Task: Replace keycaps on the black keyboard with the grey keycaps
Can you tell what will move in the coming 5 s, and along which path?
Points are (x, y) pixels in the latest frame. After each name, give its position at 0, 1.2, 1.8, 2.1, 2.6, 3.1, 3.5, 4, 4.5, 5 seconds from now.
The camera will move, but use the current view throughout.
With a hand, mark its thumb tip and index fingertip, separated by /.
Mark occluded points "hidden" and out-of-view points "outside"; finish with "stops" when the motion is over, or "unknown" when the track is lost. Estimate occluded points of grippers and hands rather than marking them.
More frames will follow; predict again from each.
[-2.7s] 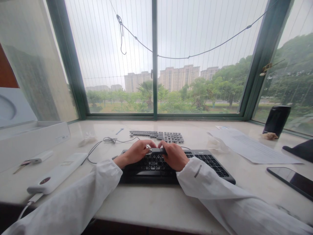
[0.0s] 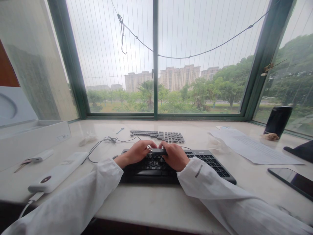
small dark keycap: hidden (156, 142) (151, 140) (151, 141) (149, 140) (150, 141) (143, 141) (136, 141) (136, 144) (132, 137)
left hand: (148, 150)/(156, 151) (152, 145)/(155, 142) (151, 142)/(150, 140) (150, 143)/(149, 141) (148, 141)/(146, 140) (149, 143)/(149, 141) (143, 140)/(142, 140) (136, 142)/(136, 142) (135, 145)/(135, 144) (130, 138)/(131, 138)
right hand: (164, 152)/(160, 149) (166, 150)/(159, 142) (163, 153)/(158, 150) (163, 154)/(159, 151) stops

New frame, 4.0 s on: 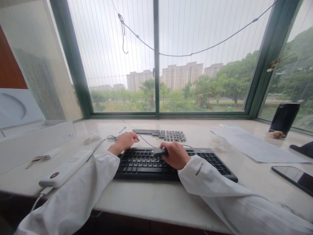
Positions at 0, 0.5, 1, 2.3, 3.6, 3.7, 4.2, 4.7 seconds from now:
dark grey keycap puller: (161, 151) (160, 152) (160, 152) (156, 154) (157, 152) (158, 150) (170, 138) (168, 139)
left hand: (138, 141)/(138, 140) (137, 143)/(137, 142) (133, 137)/(133, 136) (149, 136)/(149, 135) (150, 132)/(151, 131) (151, 131)/(151, 130) (157, 157)/(156, 156) (157, 164)/(157, 161)
right hand: (164, 153)/(160, 151) (164, 153)/(160, 152) (164, 153)/(160, 151) (160, 153)/(159, 151) (162, 152)/(160, 150) (164, 151)/(160, 148) (164, 138)/(165, 140) (160, 137)/(158, 143)

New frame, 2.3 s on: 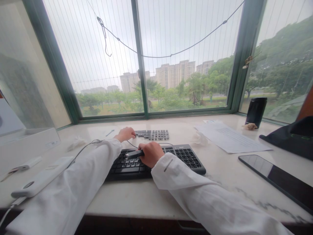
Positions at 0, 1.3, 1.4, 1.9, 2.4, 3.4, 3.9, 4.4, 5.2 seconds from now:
dark grey keycap puller: (136, 154) (137, 152) (138, 151) (148, 138) (144, 140) (140, 140) stops
left hand: (135, 137)/(135, 136) (135, 133)/(136, 132) (135, 132)/(136, 131) (135, 158)/(136, 156) (134, 164)/(137, 161) (134, 162)/(137, 160) (134, 162)/(137, 161) (134, 162)/(136, 161) (132, 173)/(138, 161)
right hand: (140, 153)/(140, 151) (142, 152)/(140, 150) (143, 151)/(141, 149) (142, 139)/(143, 140) (135, 138)/(136, 143) (129, 140)/(135, 145) (127, 139)/(136, 144) (127, 140)/(134, 146) (129, 139)/(136, 144)

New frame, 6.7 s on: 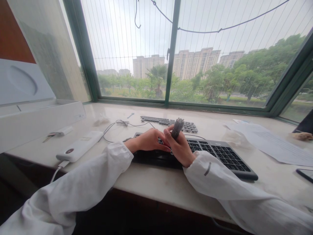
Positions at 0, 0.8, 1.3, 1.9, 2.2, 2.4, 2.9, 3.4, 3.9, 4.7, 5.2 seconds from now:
dark grey keycap puller: (177, 130) (179, 132) (172, 135) (171, 135) (171, 134) (171, 134) (171, 135) (171, 135) (170, 135) (168, 138) (166, 139)
small dark keycap: hidden (169, 148) (163, 135) (164, 134) (164, 133) (164, 133) (163, 132) (164, 131) (163, 127) (156, 126) (156, 124)
left hand: (170, 150)/(169, 148) (170, 149)/(167, 148) (166, 134)/(167, 133) (168, 131)/(166, 130) (165, 133)/(167, 130) (165, 133)/(167, 130) (163, 133)/(166, 130) (163, 133)/(167, 130) (161, 130)/(162, 127) (156, 128)/(156, 126) (156, 127)/(156, 124)
right hand: (165, 130)/(166, 135) (167, 131)/(170, 134) (176, 137)/(168, 130) (177, 137)/(168, 129) (177, 137)/(169, 130) (177, 137)/(169, 131) (177, 138)/(168, 131) (176, 138)/(169, 131) (176, 138)/(170, 133) (173, 140)/(169, 138) (172, 141)/(169, 139)

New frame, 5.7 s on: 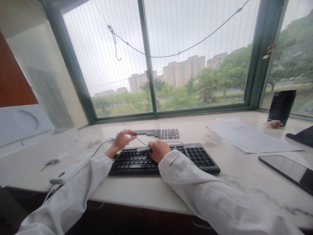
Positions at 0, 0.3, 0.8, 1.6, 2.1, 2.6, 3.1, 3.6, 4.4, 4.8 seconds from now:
small dark keycap: (135, 134) (140, 131) (142, 136) (143, 137) (143, 136) (143, 136) hidden hidden hidden hidden
left hand: (137, 136)/(136, 134) (141, 133)/(140, 131) (142, 138)/(142, 136) (142, 135)/(142, 135) (143, 135)/(143, 135) (143, 136)/(143, 136) (143, 133)/(143, 133) (144, 133)/(144, 133) (146, 131)/(145, 131) (142, 138)/(140, 139)

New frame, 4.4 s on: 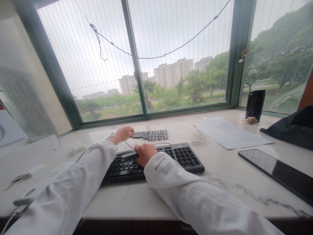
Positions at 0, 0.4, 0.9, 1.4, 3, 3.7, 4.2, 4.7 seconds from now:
dark grey keycap puller: (131, 155) (134, 154) (141, 142) (138, 133) (134, 140) (134, 140) (131, 142) (125, 146)
left hand: (134, 134)/(133, 134) (128, 142)/(127, 143) (126, 158)/(128, 156) (127, 168)/(132, 163) (128, 166)/(133, 161) (129, 166)/(133, 162) (128, 166)/(131, 163) (127, 165)/(125, 162)
right hand: (139, 157)/(137, 153) (140, 154)/(137, 151) (132, 141)/(135, 146) (130, 130)/(135, 141) (124, 140)/(130, 149) (124, 140)/(130, 148) (122, 141)/(127, 152) (115, 148)/(122, 158)

